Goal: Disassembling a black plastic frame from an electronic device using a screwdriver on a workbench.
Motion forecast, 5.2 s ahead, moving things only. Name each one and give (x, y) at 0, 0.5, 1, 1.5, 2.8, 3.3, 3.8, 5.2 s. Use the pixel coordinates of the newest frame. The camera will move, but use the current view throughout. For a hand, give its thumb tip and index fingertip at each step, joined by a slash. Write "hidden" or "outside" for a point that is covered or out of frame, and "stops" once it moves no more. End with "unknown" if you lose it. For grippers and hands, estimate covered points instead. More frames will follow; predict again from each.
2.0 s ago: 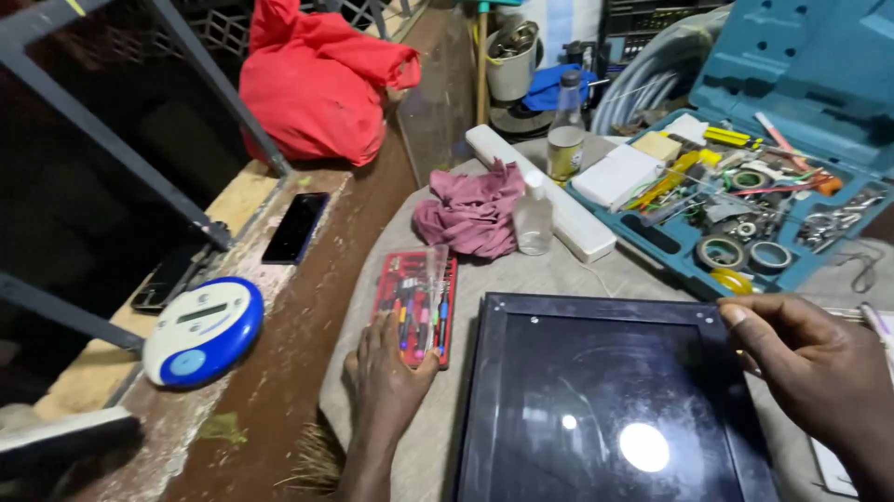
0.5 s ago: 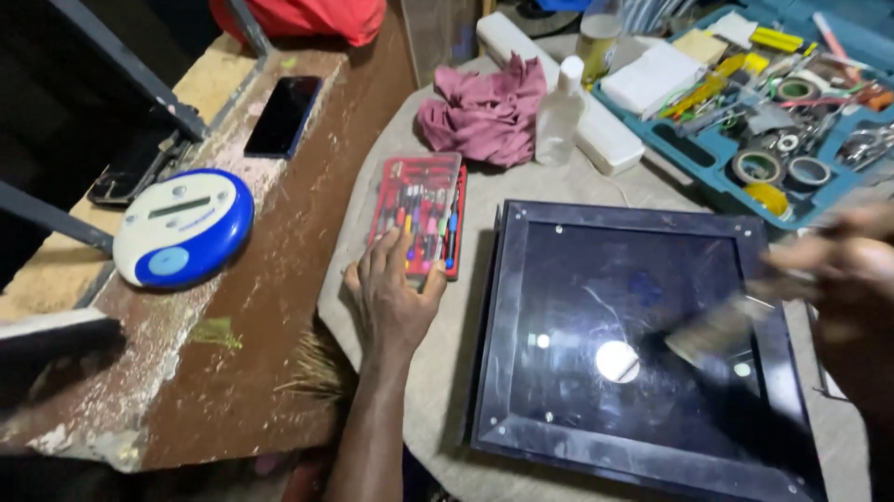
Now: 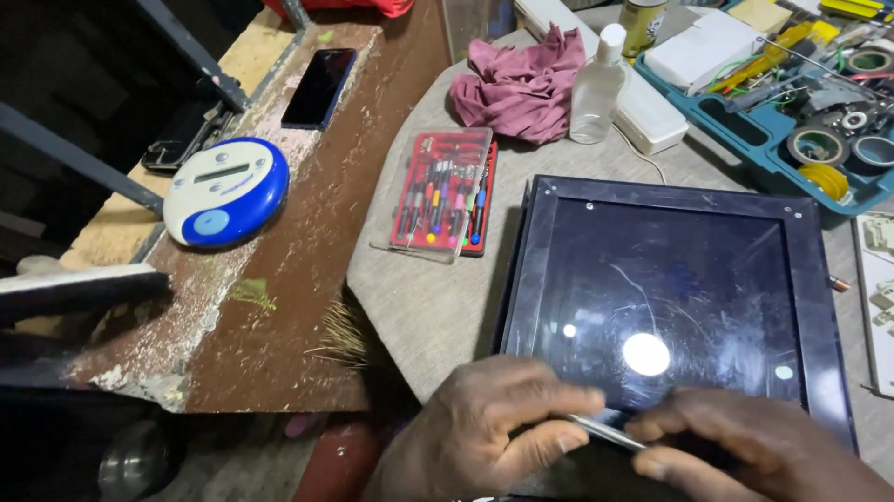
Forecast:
clear-handled screwdriver: (612, 435) (687, 387) (643, 373) (621, 353) (613, 345) hidden hidden hidden
left hand: (580, 437)/(598, 400) (507, 391)/(525, 368) (547, 401)/(558, 384) (562, 401)/(574, 384) (571, 402)/(588, 362) (573, 402)/(559, 398) (519, 411)/(520, 417) (583, 487)/(588, 477)
right hand: (641, 468)/(619, 439) (719, 423)/(711, 332) (628, 409)/(632, 324) (584, 392)/(611, 325) (561, 374)/(594, 335) (582, 313)/(568, 402) (547, 384)/(527, 417) (587, 365)/(539, 375)

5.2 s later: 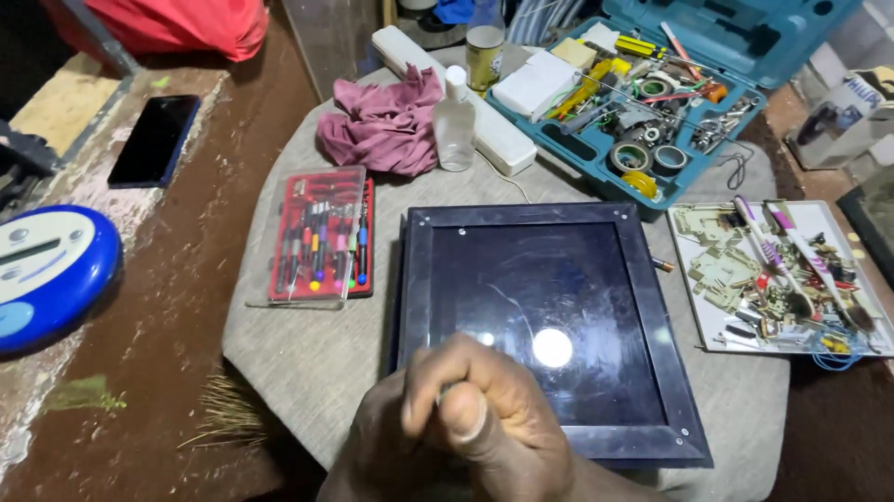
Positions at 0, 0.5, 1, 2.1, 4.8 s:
clear-handled screwdriver: hidden (435, 422) (461, 381) (412, 375) hidden
right hand: (453, 411)/(416, 429) (448, 425)/(414, 436) (458, 412)/(431, 365) (395, 401)/(374, 389) (432, 475)/(403, 426)

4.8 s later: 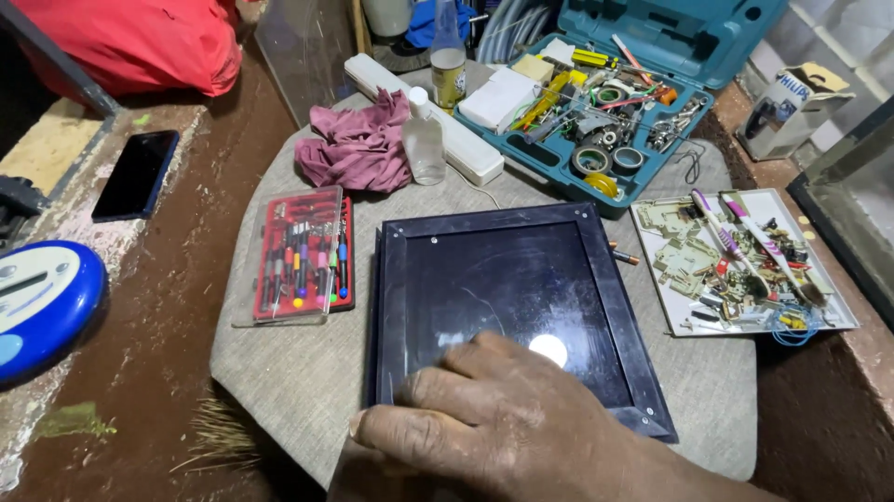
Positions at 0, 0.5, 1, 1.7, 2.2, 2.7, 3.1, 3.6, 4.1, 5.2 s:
clear-handled screwdriver: hidden hidden hidden (432, 383) (424, 384) (417, 384) (412, 384) hidden hidden (424, 404)
right hand: (388, 457)/(362, 416) (401, 404)/(381, 366) (367, 416)/(428, 396) (387, 420)/(455, 372) (417, 452)/(421, 427) (423, 452)/(416, 416) (396, 424)/(455, 385) (420, 455)/(407, 414) (439, 446)/(383, 427) (423, 440)/(400, 391)

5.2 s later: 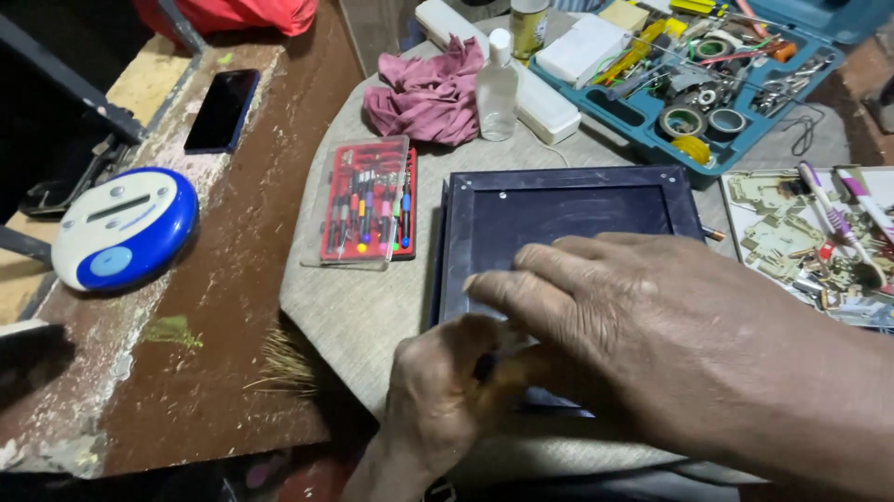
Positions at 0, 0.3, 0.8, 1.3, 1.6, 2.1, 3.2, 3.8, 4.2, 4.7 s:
clear-handled screwdriver: (506, 344) hidden hidden hidden (494, 377) hidden (500, 334) (502, 152) (503, 147) (515, 147)
left hand: (526, 361)/(502, 339) (514, 365)/(492, 355) (520, 355)/(502, 340) (508, 362)/(509, 364) (541, 355)/(496, 353) (508, 363)/(497, 344) (520, 363)/(482, 330) (492, 186)/(501, 168) (497, 176)/(501, 167) (503, 179)/(510, 172)
right hand: (513, 374)/(489, 326) (490, 376)/(527, 346) (503, 363)/(538, 337) (521, 364)/(487, 330) (516, 382)/(543, 350) (519, 387)/(459, 358) (502, 353)/(525, 323) (484, 104)/(522, 90) (480, 97)/(514, 75) (475, 94)/(529, 87)

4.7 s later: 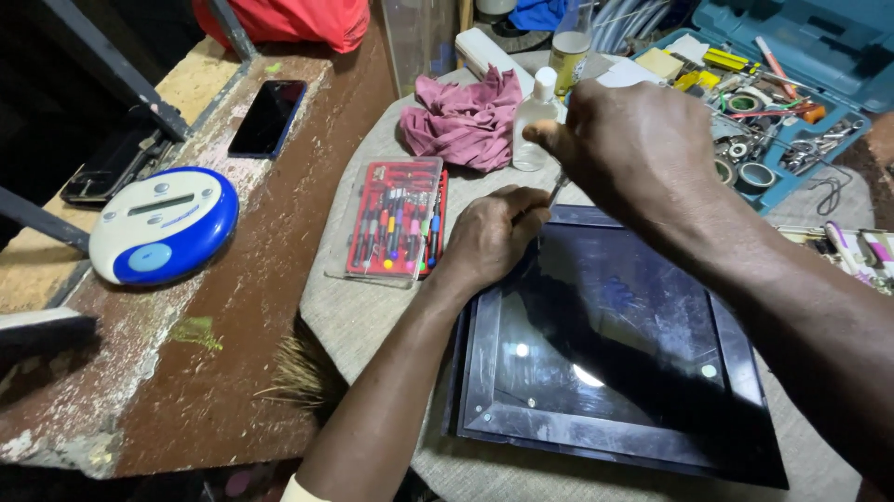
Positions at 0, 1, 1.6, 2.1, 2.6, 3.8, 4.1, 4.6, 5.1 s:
clear-handled screwdriver: (562, 181) hidden hidden hidden (555, 197) hidden hidden hidden (575, 154)
left hand: (546, 211)/(551, 205) (564, 174)/(559, 174) (544, 193)/(544, 188) (558, 172)/(566, 189) (506, 171)/(493, 133) (562, 194)/(568, 208) (561, 198)/(555, 216) (553, 197)/(568, 198) (561, 183)/(575, 179)
right hand: (530, 129)/(581, 126) (599, 6)/(565, 91) (576, 37)/(551, 86) (576, 33)/(561, 110) (551, 83)/(586, 131) (586, 46)/(569, 133) (601, 45)/(567, 148) (592, 41)/(576, 119) (604, 42)/(563, 100)

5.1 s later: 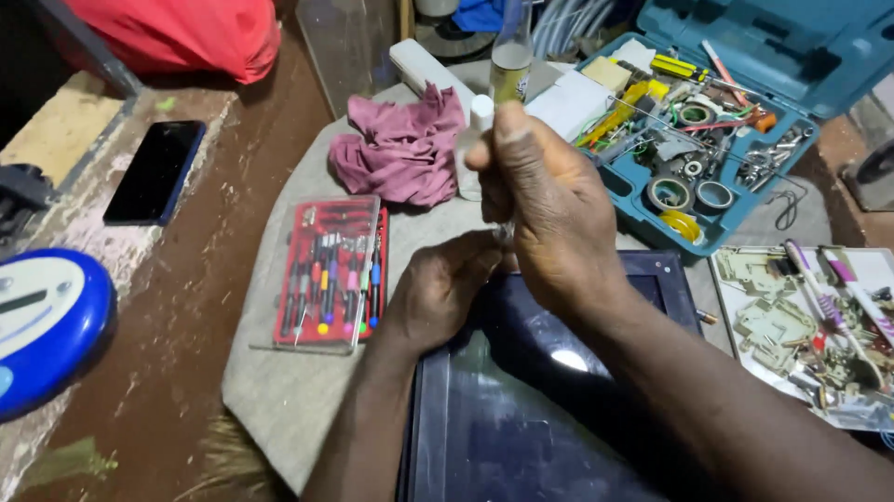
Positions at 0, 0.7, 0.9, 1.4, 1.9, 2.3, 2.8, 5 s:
clear-handled screwdriver: (506, 231) (476, 266) (476, 255) (450, 275) (461, 270) (452, 262) (447, 283) hidden
left hand: (496, 257)/(514, 245) (417, 240)/(434, 197) (392, 241)/(404, 187) (330, 233)/(345, 184) (409, 237)/(422, 214) (413, 236)/(434, 233) (404, 236)/(429, 230) (422, 267)/(444, 251)
right hand: (518, 115)/(480, 179) (468, 140)/(512, 216) (484, 132)/(507, 206) (444, 151)/(460, 209) (478, 138)/(496, 203) (485, 148)/(465, 179) (470, 180)/(487, 236) (748, 387)/(748, 374)

